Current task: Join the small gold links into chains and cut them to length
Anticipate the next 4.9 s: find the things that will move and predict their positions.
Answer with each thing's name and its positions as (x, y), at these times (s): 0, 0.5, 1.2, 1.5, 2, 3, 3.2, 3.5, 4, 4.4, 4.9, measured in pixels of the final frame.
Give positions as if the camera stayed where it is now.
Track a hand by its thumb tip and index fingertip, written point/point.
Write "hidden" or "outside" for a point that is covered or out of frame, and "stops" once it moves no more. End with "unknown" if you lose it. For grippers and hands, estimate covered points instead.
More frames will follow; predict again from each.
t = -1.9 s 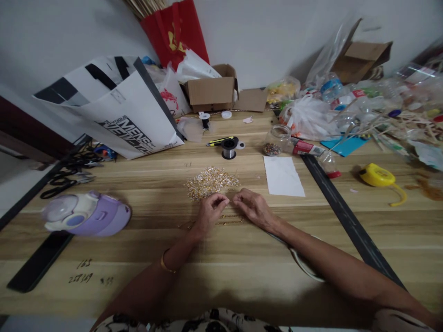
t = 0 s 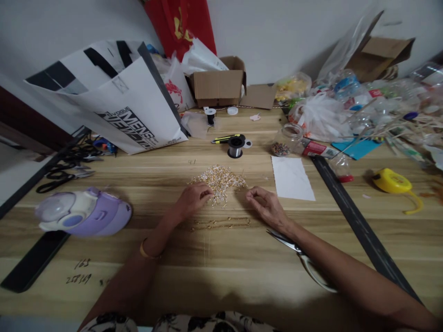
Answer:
thin strand of gold links: (246, 190) (246, 190) (246, 191) (245, 191) (246, 200) (242, 205) stops
small gold link: hidden hidden hidden hidden (231, 199) (238, 202) stops
left hand: (211, 194)/(211, 198) (205, 198)/(208, 202) (208, 200)/(206, 207) (209, 196)/(208, 202) (234, 199)/(230, 202) (238, 202)/(235, 204) (239, 203)/(236, 204) stops
right hand: (249, 198)/(249, 201) (248, 200)/(248, 203) (248, 199)/(248, 203) (247, 198)/(249, 202) (249, 203)/(247, 205) (247, 208)/(247, 210) stops

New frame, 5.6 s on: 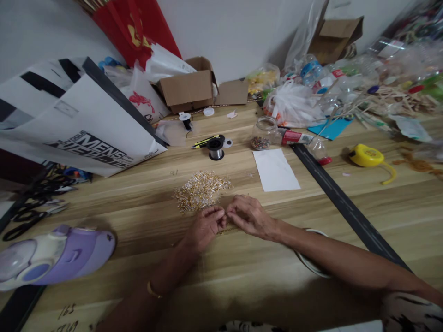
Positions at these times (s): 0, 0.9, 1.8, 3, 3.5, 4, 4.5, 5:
left hand: (225, 214)/(223, 213) (224, 213)/(222, 213) (226, 215)/(224, 216) (224, 215)/(223, 219) (224, 216)/(223, 218) (214, 209)/(214, 210) (197, 202)/(198, 203) (200, 206)/(201, 210)

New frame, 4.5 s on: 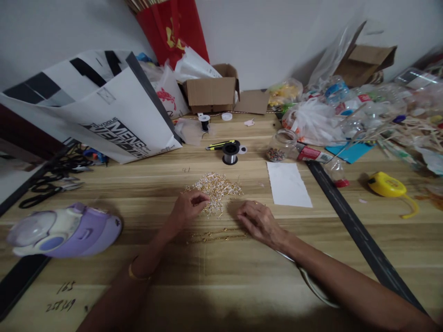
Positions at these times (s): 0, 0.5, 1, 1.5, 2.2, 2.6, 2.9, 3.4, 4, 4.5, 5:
left hand: (207, 202)/(209, 203) (209, 206)/(210, 211) (210, 205)/(211, 209) (213, 207)/(212, 211) (212, 206)/(212, 210) (216, 208)/(214, 212) (217, 210)/(217, 213) (219, 211)/(218, 216) (221, 213)/(221, 217) (222, 214)/(221, 218) (222, 215)/(220, 221)

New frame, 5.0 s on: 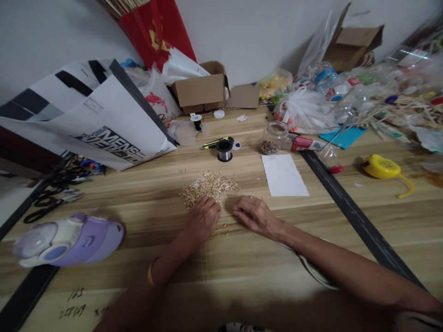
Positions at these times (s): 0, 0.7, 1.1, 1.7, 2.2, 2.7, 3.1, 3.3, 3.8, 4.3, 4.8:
left hand: (219, 211)/(218, 217) (218, 211)/(219, 216) (219, 212)/(219, 217) (219, 209)/(220, 212) (219, 209)/(221, 212) (220, 209)/(221, 213) (222, 210)/(222, 213) (222, 210)/(221, 214) (222, 209)/(222, 213) (226, 215)/(226, 216) (229, 217)/(226, 215)

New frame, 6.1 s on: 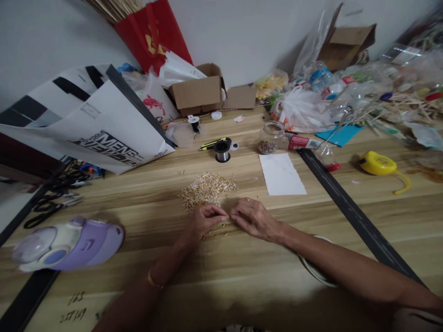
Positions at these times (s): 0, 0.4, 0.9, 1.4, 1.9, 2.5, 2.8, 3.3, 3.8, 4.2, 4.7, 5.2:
thin strand of gold links: (230, 216) (230, 215) (230, 214) (229, 215) (230, 215) (230, 216) (230, 216) (229, 216) (232, 209) (234, 204) stops
left hand: (229, 219)/(226, 218) (229, 218)/(225, 215) (226, 216)/(228, 217) (226, 216)/(226, 217) (227, 217)/(225, 216) (229, 218)/(225, 215) (229, 218)/(226, 216) (229, 218)/(226, 217) (226, 215)/(226, 213) (213, 211)/(216, 214) (206, 213)/(207, 220) (209, 213)/(207, 220)
right hand: (234, 216)/(234, 219) (234, 216)/(233, 219) (234, 216)/(233, 218) (234, 216)/(233, 218) (234, 216)/(233, 218) (234, 218)/(233, 221) (233, 218)/(232, 220) (234, 218)/(233, 221) (236, 209)/(236, 212) stops

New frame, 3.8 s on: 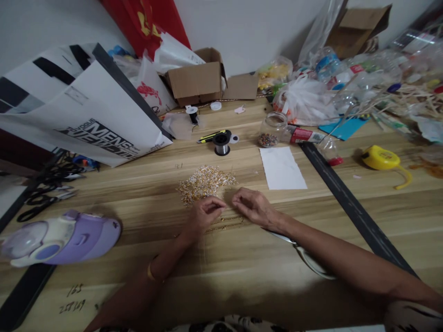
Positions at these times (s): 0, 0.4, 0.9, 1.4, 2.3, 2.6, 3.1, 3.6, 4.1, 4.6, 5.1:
left hand: (225, 209)/(225, 208) (212, 205)/(215, 208) (205, 207)/(206, 214) (207, 207)/(206, 214) (224, 209)/(222, 210) (225, 210)/(223, 210) (226, 211)/(225, 210) (226, 211)/(225, 209) (226, 211)/(225, 210) (226, 212)/(225, 211) (226, 215)/(224, 213)
right hand: (235, 203)/(235, 207) (237, 202)/(237, 205) (236, 203)/(236, 206) (237, 203)/(236, 206) (235, 210)/(234, 212) stops

